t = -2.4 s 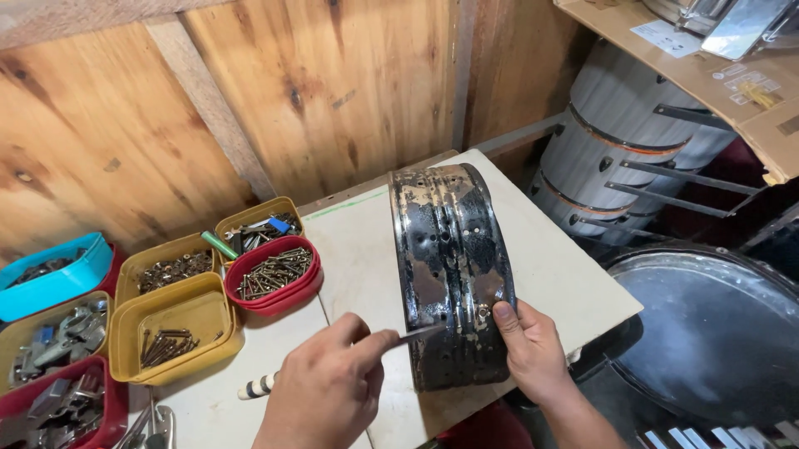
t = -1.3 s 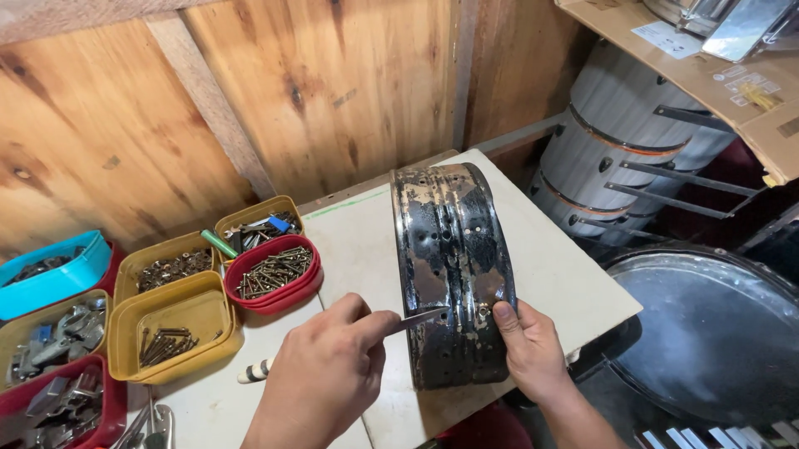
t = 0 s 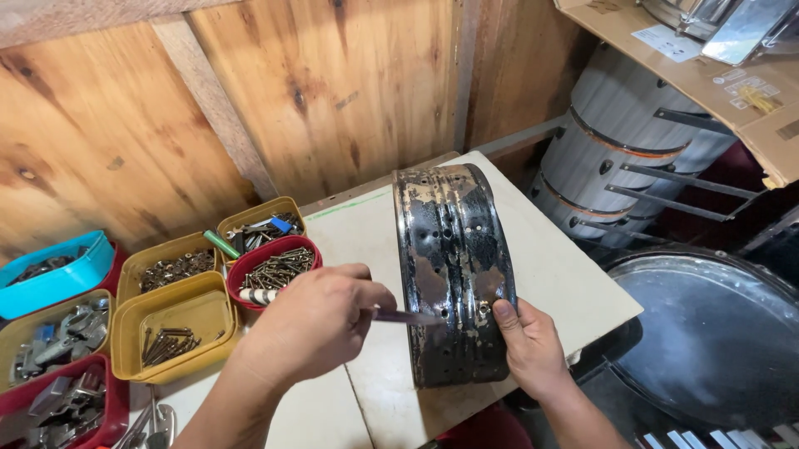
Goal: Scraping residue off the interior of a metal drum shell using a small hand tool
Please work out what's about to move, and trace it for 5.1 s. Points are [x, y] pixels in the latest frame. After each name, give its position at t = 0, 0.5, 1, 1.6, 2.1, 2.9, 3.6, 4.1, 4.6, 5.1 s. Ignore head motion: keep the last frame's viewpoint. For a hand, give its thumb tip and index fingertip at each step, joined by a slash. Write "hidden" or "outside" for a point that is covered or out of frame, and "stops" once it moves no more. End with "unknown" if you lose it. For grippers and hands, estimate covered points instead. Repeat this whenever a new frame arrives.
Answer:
small knife with striped handle: [381, 316] [382, 299] [380, 318] [395, 360] [398, 385] [384, 356] [386, 298] [411, 325] [413, 334] [413, 348]
left hand: [359, 315]/[388, 319] [352, 321]/[378, 306] [351, 336]/[374, 323] [393, 373]/[394, 357] [389, 398]/[397, 375] [384, 367]/[379, 344] [353, 329]/[380, 293] [402, 347]/[403, 316] [409, 348]/[410, 317] [406, 357]/[409, 331]
right hand: [499, 303]/[478, 305] [498, 301]/[476, 296] [498, 304]/[476, 300] [495, 306]/[476, 293] [475, 333]/[464, 344] [478, 331]/[483, 357] [487, 314]/[471, 303] stops

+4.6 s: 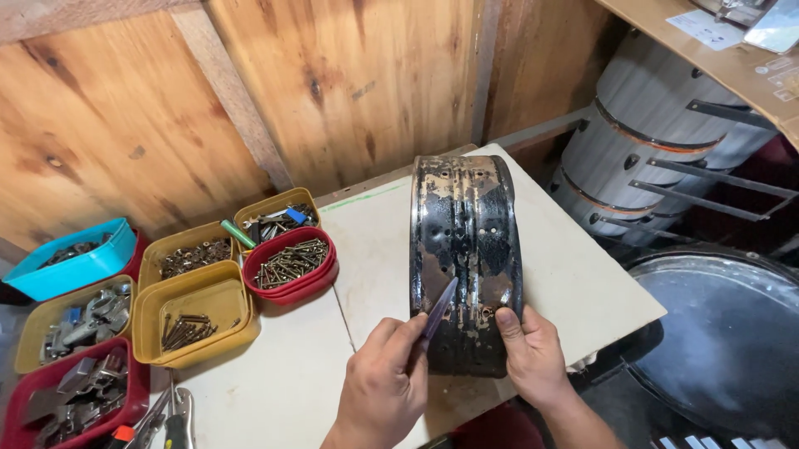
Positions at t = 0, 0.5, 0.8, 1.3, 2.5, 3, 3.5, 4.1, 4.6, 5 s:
black metal drum shell with peeling paint: [466, 264] [465, 265] [465, 265] [459, 265] [443, 268] stops
small knife with striped handle: [427, 332] [427, 345] [432, 342] [451, 336] [405, 325] [408, 341] [411, 353] [426, 354] [440, 361] [435, 333]
left hand: [423, 346]/[424, 314] [420, 354]/[424, 328] [426, 357]/[429, 328] [452, 365]/[448, 333] [413, 358]/[409, 328] [395, 372]/[406, 337] [396, 375]/[412, 340] [407, 376]/[426, 336] [408, 382]/[435, 348] [407, 357]/[432, 323]
right hand: [502, 312]/[483, 304] [500, 309]/[482, 301] [479, 326]/[487, 323] [461, 354]/[458, 334] [432, 375]/[422, 357] [433, 371]/[434, 365] [434, 371]/[430, 362] [436, 368]/[430, 355] [438, 373]/[434, 380] [438, 369]/[434, 353]

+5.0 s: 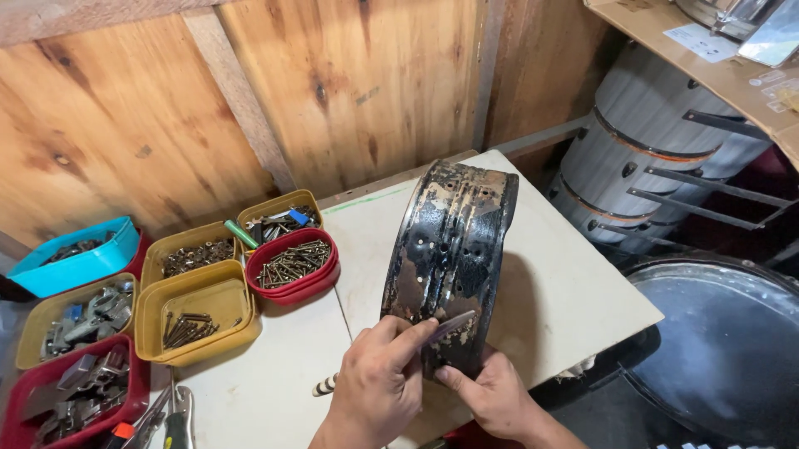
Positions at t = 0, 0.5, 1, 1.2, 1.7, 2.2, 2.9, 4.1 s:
small knife with striped handle: [437, 331] [442, 336] [419, 320] [437, 344] [417, 310] [450, 323] [438, 308] [444, 326]
left hand: [409, 355]/[435, 321] [404, 358]/[437, 329] [395, 345]/[417, 312] [406, 356]/[434, 330] [391, 336]/[411, 300] [419, 350]/[442, 314] [413, 336]/[430, 300] [432, 354]/[441, 314]
right hand: [439, 368]/[435, 353] [443, 369]/[436, 347] [526, 362]/[521, 320] [533, 387]/[524, 371] [420, 420]/[403, 409] [470, 382]/[473, 356] [468, 375]/[464, 358] [466, 376]/[460, 358]

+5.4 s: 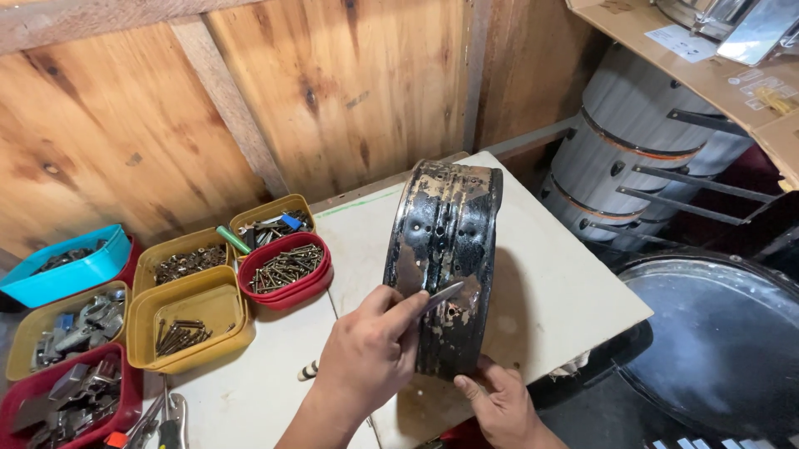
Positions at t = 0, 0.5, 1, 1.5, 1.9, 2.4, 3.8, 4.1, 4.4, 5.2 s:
black metal drum shell with peeling paint: [443, 266] [457, 269] [458, 233] [458, 233] [442, 216] [424, 250] [444, 264] [448, 264] [448, 267] [450, 247]
small knife with striped handle: [429, 302] [428, 277] [410, 320] [398, 300] [386, 315] [406, 309] [439, 281] [436, 278] [437, 304] [437, 334]
left hand: [413, 326]/[428, 295] [409, 304]/[427, 273] [397, 334]/[413, 311] [390, 311]/[401, 289] [379, 326]/[388, 304] [396, 323]/[400, 296] [425, 305]/[435, 281] [423, 300]/[429, 285] [427, 317]/[430, 306] [416, 351]/[426, 335]
right hand: [458, 376]/[452, 360] [490, 353]/[482, 351] [540, 385]/[562, 355] [535, 359]/[553, 329] [473, 312]/[487, 282] [471, 348]/[467, 328] [464, 378]/[462, 361] [465, 384]/[460, 367] [464, 388]/[461, 376] [466, 354]/[458, 342]

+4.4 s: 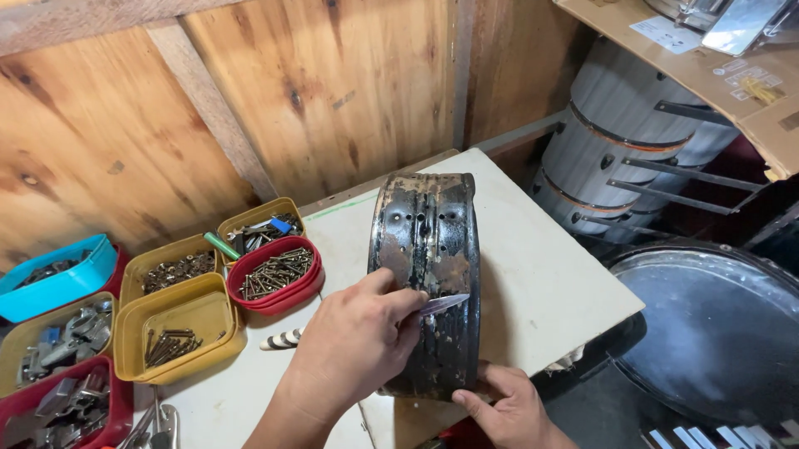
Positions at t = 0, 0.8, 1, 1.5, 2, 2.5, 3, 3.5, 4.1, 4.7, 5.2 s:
black metal drum shell with peeling paint: [424, 279] [426, 258] [432, 285] [432, 293] [413, 296] [364, 296] [334, 306] [333, 306] [343, 315] [339, 323] [352, 324]
small knife with striped handle: [426, 308] [428, 337] [412, 291] [420, 302] [409, 335] [405, 369] [382, 349] [387, 356] [383, 349] [402, 356] [388, 344]
left hand: [416, 321]/[420, 309] [407, 355]/[417, 339] [403, 305]/[408, 288] [417, 323]/[415, 313] [399, 369]/[398, 322] [393, 392]/[393, 350] [378, 368]/[377, 335] [384, 372]/[385, 344] [380, 368]/[379, 336] [397, 368]/[397, 336] [383, 363]/[386, 332]
right hand: [457, 390]/[454, 378] [459, 355]/[451, 343] [480, 353]/[481, 361] [480, 365]/[470, 357] [442, 418]/[437, 390] [406, 425]/[398, 408] [425, 388]/[421, 367] [423, 391]/[420, 374] [424, 388]/[425, 382] [428, 385]/[425, 373] [425, 390]/[428, 385]

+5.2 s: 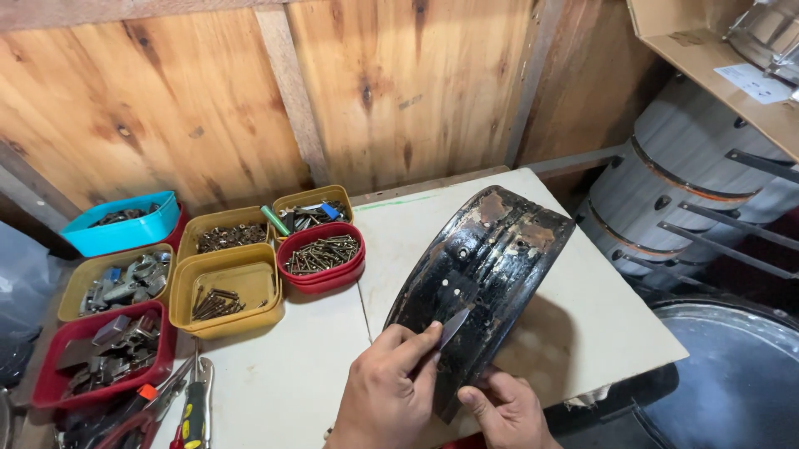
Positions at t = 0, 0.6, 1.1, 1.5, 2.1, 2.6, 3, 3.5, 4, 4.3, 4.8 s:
small knife with striped handle: [442, 337] [448, 362] [449, 348] [448, 352] [455, 362] [463, 361] [447, 353] [448, 357] [438, 352] [445, 359] [443, 346]
left hand: [434, 355]/[441, 325] [427, 374]/[446, 351] [438, 360]/[443, 328] [444, 365]/[443, 339] [447, 374]/[451, 346] [459, 373]/[460, 348] [443, 365]/[442, 338] [441, 368]/[444, 344] [435, 363]/[437, 339] [439, 367]/[439, 343] [438, 362]/[441, 331]
right hand: [461, 392]/[462, 388] [489, 377]/[474, 361] [509, 366]/[491, 359] [492, 375]/[478, 364] [487, 378]/[475, 360] [485, 379]/[476, 362] stops

